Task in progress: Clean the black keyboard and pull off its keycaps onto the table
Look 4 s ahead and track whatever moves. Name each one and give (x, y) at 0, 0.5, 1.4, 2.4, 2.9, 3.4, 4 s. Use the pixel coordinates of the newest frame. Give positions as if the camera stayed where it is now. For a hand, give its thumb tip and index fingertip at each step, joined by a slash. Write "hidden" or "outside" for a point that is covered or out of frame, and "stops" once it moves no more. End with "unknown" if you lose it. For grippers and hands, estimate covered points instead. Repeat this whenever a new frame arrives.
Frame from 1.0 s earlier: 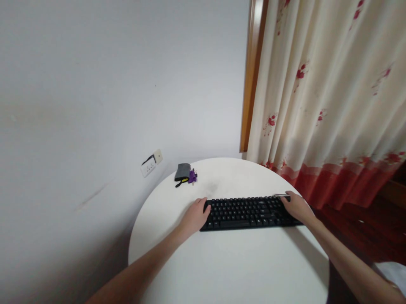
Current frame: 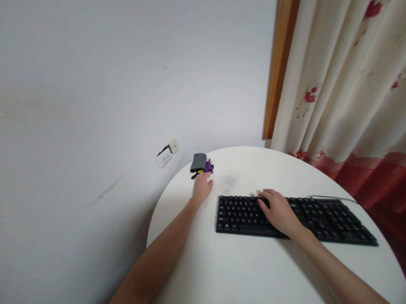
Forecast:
cream toothbrush: (209, 170) (208, 171) (256, 186) (240, 199) (243, 199) (241, 198) (267, 196)
left hand: (210, 180)/(210, 173) (210, 175)/(208, 178) (248, 208)/(247, 213) (228, 189)/(230, 195) (234, 198)/(233, 200) (231, 188)/(232, 199) (230, 188)/(232, 199)
right hand: (259, 199)/(257, 195) (261, 200)/(258, 193) (251, 193)/(250, 202) (253, 200)/(251, 204) (254, 197)/(258, 196) (253, 190)/(251, 194) (280, 188)/(277, 191)

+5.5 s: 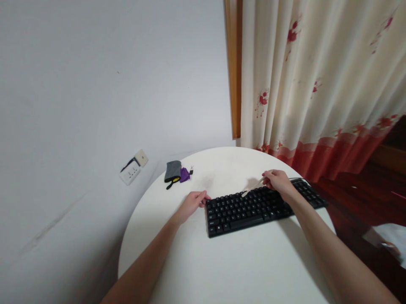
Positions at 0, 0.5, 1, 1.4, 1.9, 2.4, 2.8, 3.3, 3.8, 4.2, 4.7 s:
cream toothbrush: (255, 186) (252, 184) (262, 186) (277, 182) (301, 177) (282, 180) (303, 177) (293, 178) (320, 171) (315, 175) (279, 166)
right hand: (264, 173)/(262, 177) (267, 171)/(266, 175) (273, 175)/(270, 179) (288, 173)/(286, 179) (314, 168)/(312, 174) (293, 168)/(293, 173) (317, 168)/(317, 172) (304, 169)/(304, 174) (336, 166)/(333, 169) (328, 163)/(325, 166) (297, 158)/(296, 162)

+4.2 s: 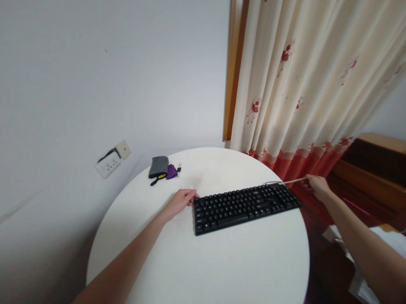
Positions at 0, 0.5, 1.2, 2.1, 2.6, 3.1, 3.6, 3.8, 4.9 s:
cream toothbrush: (293, 181) (266, 170) (203, 203) (219, 198) (224, 197) (242, 194) (261, 190) (269, 189) (311, 181)
right hand: (304, 171)/(302, 173) (282, 164)/(281, 167) (215, 191)/(215, 194) (231, 189)/(230, 190) (238, 187)/(235, 194) (254, 186)/(253, 193) (273, 183)/(272, 191) (280, 182)/(279, 189) (327, 175)/(325, 179)

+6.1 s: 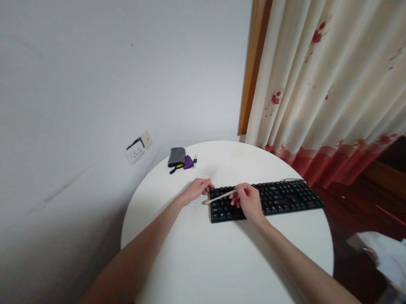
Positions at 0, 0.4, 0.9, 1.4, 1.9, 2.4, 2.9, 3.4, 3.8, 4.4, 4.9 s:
cream toothbrush: (223, 195) (224, 196) (227, 196) (232, 195) (232, 193) (238, 194) (260, 192) (286, 189) (309, 186) (330, 183) (301, 165)
right hand: (236, 184)/(236, 189) (237, 186)/(236, 190) (240, 186)/(240, 191) (246, 185)/(245, 191) (244, 183)/(242, 188) (251, 185)/(253, 196) (274, 183)/(276, 195) (301, 182)/(303, 193) (323, 178)/(323, 187) (347, 177)/(346, 184) (321, 160)/(318, 161)

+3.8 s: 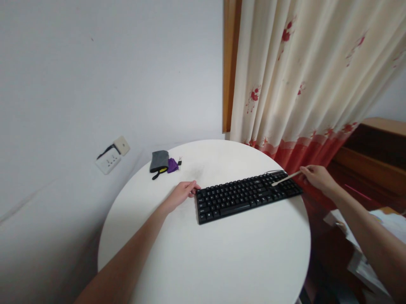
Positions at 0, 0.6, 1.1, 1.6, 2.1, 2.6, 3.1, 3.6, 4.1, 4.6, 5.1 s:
cream toothbrush: (289, 177) (306, 172) (280, 159) (208, 205) (216, 201) (221, 199) (222, 199) (229, 197) (243, 194) (266, 187) (289, 181)
right hand: (300, 168)/(300, 176) (319, 165)/(319, 171) (296, 152)/(293, 154) (217, 192)/(218, 199) (228, 190)/(229, 196) (234, 187)/(234, 193) (234, 187)/(234, 193) (241, 185)/(240, 190) (254, 184)/(254, 188) (278, 177)/(278, 183) (302, 172)/(301, 177)

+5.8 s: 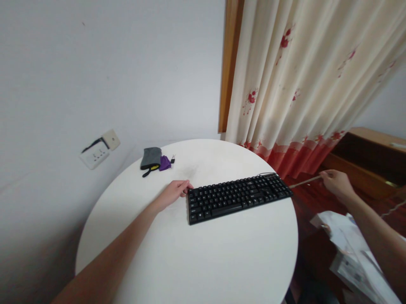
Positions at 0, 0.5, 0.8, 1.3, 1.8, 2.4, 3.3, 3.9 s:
cream toothbrush: (307, 181) (290, 182) (300, 182) (272, 183) (200, 208) (211, 206) (209, 207) (213, 206)
right hand: (320, 175)/(318, 178) (304, 173)/(302, 177) (316, 175)/(314, 179) (286, 178)/(286, 181) (211, 194)/(212, 200) (225, 195)/(225, 201) (222, 194)/(221, 197) (226, 193)/(226, 200)

